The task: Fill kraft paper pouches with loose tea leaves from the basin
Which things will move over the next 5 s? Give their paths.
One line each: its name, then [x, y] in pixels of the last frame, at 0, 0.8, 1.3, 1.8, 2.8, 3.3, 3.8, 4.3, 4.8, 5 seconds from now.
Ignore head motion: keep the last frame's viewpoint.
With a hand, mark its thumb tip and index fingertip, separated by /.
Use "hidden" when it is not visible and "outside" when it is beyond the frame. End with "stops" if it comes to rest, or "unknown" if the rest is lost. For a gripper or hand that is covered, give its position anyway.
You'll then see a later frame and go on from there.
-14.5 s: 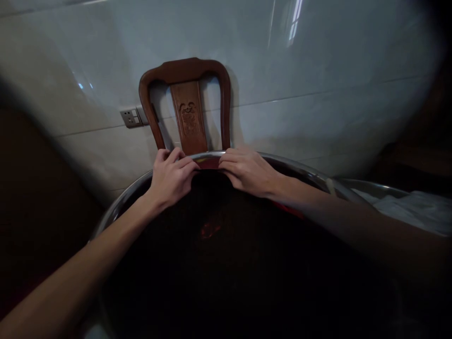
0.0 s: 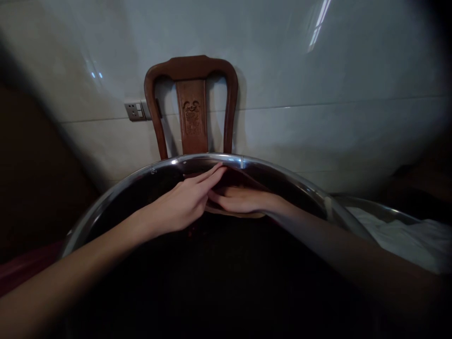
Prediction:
red kraft paper pouch: [222, 193] [206, 171] [202, 173] [209, 176] [210, 172] [213, 172] [211, 173] [209, 176] stops
left hand: [204, 194]/[229, 168] [180, 170]/[200, 150] [173, 173]/[200, 157] [180, 175]/[206, 160] [185, 168]/[197, 160] [189, 171]/[200, 159] [206, 190]/[207, 150] [203, 195]/[207, 153] [199, 195]/[204, 153] [198, 194]/[203, 153]
right hand: [204, 196]/[201, 187] [229, 212]/[239, 220] unknown

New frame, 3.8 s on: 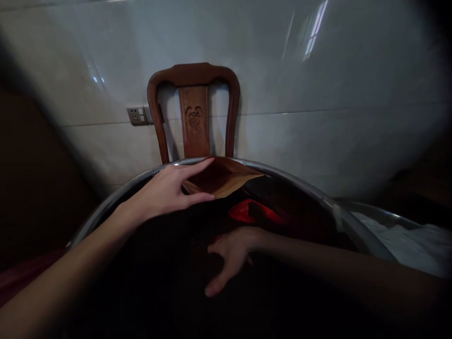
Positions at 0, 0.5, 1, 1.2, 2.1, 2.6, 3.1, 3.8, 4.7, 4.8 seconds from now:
red kraft paper pouch: [219, 181] [217, 183] [214, 184] [213, 182] [213, 181] [212, 187] [211, 181] [213, 186] [214, 200] [215, 201]
handful of dark tea leaves: hidden hidden hidden hidden hidden hidden hidden [222, 261] [209, 198] [209, 199]
left hand: [215, 199]/[215, 157] [211, 203]/[215, 160] [207, 203]/[211, 159] [206, 202]/[210, 160] [197, 189]/[201, 169] [203, 208]/[206, 164] [202, 203]/[200, 158] [206, 208]/[207, 160] [215, 216]/[218, 170] [215, 217]/[219, 171]
right hand: [215, 302]/[208, 259] [230, 316]/[207, 280] unknown

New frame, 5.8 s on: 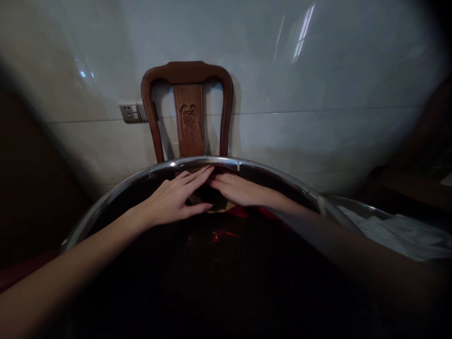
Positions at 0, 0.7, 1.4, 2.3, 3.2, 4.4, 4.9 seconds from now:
red kraft paper pouch: [210, 195] [209, 196] [206, 190] [217, 189] [213, 185] [204, 193] [199, 196]
handful of dark tea leaves: hidden hidden hidden hidden [222, 328] [225, 194] hidden
left hand: [210, 207]/[215, 167] [209, 208]/[213, 167] [207, 206]/[209, 163] [207, 206]/[209, 162] [204, 202]/[203, 159] [205, 209]/[212, 167] [205, 208]/[207, 162]
right hand: [211, 184]/[205, 194] [204, 181]/[205, 197] [209, 212]/[214, 219] [209, 333]/[224, 277] outside/[216, 308] [209, 214]/[207, 207] [191, 192]/[194, 178]

